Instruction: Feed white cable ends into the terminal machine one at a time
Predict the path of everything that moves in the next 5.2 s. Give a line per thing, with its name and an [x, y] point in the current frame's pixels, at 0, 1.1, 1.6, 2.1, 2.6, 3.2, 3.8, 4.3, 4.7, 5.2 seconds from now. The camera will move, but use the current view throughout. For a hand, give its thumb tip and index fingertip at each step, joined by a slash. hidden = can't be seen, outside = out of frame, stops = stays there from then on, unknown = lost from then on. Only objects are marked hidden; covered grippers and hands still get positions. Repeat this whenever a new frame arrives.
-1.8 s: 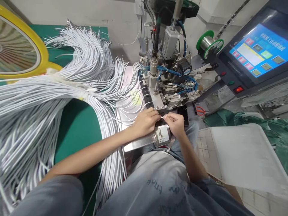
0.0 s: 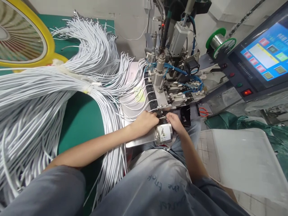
white cable: hidden [126, 156] [126, 152] [145, 134] [164, 115] stops
left hand: [152, 119]/[151, 123] [150, 114]/[152, 115] [150, 114]/[151, 115] [170, 128]/[165, 128] [161, 115]/[163, 118] [162, 115]/[166, 118] [163, 117]/[165, 119] [161, 116]/[161, 119] [159, 119]/[160, 120] [157, 119]/[163, 117]
right hand: [166, 114]/[169, 119] [123, 158]/[125, 158] [125, 155]/[126, 160] [155, 136]/[159, 143] [168, 116]/[167, 113] [168, 115]/[164, 116] [166, 115]/[163, 119] [166, 114]/[166, 122] [171, 116]/[167, 116] [167, 115]/[166, 118]

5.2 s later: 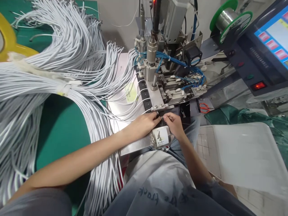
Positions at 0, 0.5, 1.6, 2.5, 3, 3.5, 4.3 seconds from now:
white cable: [161, 117] [161, 118] [160, 117] [160, 118] [159, 119] [150, 116] hidden
left hand: [153, 122]/[160, 118] [155, 122]/[159, 119] [155, 122]/[159, 119] [155, 122]/[159, 119] [148, 123]/[149, 125] [144, 119]/[145, 120] [158, 125]/[154, 128]
right hand: [164, 116]/[163, 119] [163, 117]/[164, 120] [164, 116]/[162, 118] [162, 116]/[163, 118] [161, 116]/[164, 121] [176, 123]/[172, 128] unknown

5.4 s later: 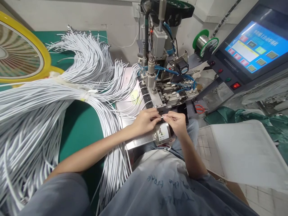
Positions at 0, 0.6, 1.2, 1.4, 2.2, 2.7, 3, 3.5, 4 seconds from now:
white cable: [162, 117] [161, 117] [162, 116] [162, 116] [162, 116] [162, 116] [161, 116] [159, 118] [150, 112]
left hand: [161, 118]/[161, 120] [160, 116]/[159, 120] [159, 117]/[161, 119] [162, 118]/[163, 120] [155, 120]/[161, 118] [154, 120]/[160, 117] [155, 120]/[160, 118] [149, 121]/[149, 123] [146, 116]/[148, 115]
right hand: [163, 117]/[161, 118] [163, 116]/[162, 120] [164, 116]/[164, 122] [164, 114]/[162, 117] [164, 115]/[164, 118] [163, 115]/[163, 117] [163, 114]/[163, 116] [165, 114]/[167, 118] [128, 167]/[132, 171]

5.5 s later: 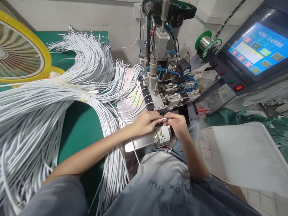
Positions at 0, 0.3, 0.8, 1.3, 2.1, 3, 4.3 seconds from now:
white cable: [163, 119] [163, 117] [163, 117] [162, 117] [163, 118] [162, 118] [152, 115]
left hand: [162, 120]/[163, 124] [163, 119]/[166, 121] [161, 118]/[163, 120] [161, 117]/[163, 119] [157, 121]/[157, 122] [154, 122]/[160, 118] [149, 120]/[149, 122]
right hand: [166, 120]/[163, 118] [165, 117]/[164, 118] [165, 116]/[163, 119] [165, 115]/[162, 117] [167, 116]/[165, 118] [164, 117]/[164, 119] [142, 152]/[144, 159]

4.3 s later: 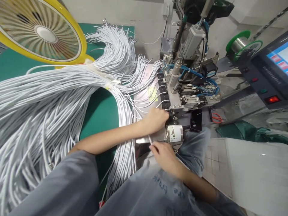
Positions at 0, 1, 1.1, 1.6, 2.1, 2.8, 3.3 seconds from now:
white cable: [150, 141] [181, 115] [181, 114] [180, 115] [180, 116] stops
left hand: [163, 116]/[163, 118] [177, 116]/[178, 118] [177, 115]/[178, 118] [176, 116]/[175, 118] [176, 118]/[176, 120] [167, 118]/[176, 117] [168, 118]/[176, 117]
right hand: [152, 145]/[152, 152] [183, 114]/[179, 117] [183, 114]/[179, 119] [182, 116]/[178, 120] [182, 114]/[181, 122] [178, 116]/[178, 118] [177, 116]/[177, 118]

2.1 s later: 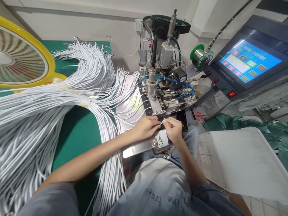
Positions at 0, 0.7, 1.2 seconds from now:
left hand: [160, 125]/[161, 127] [152, 127]/[162, 123] [154, 126]/[161, 123]

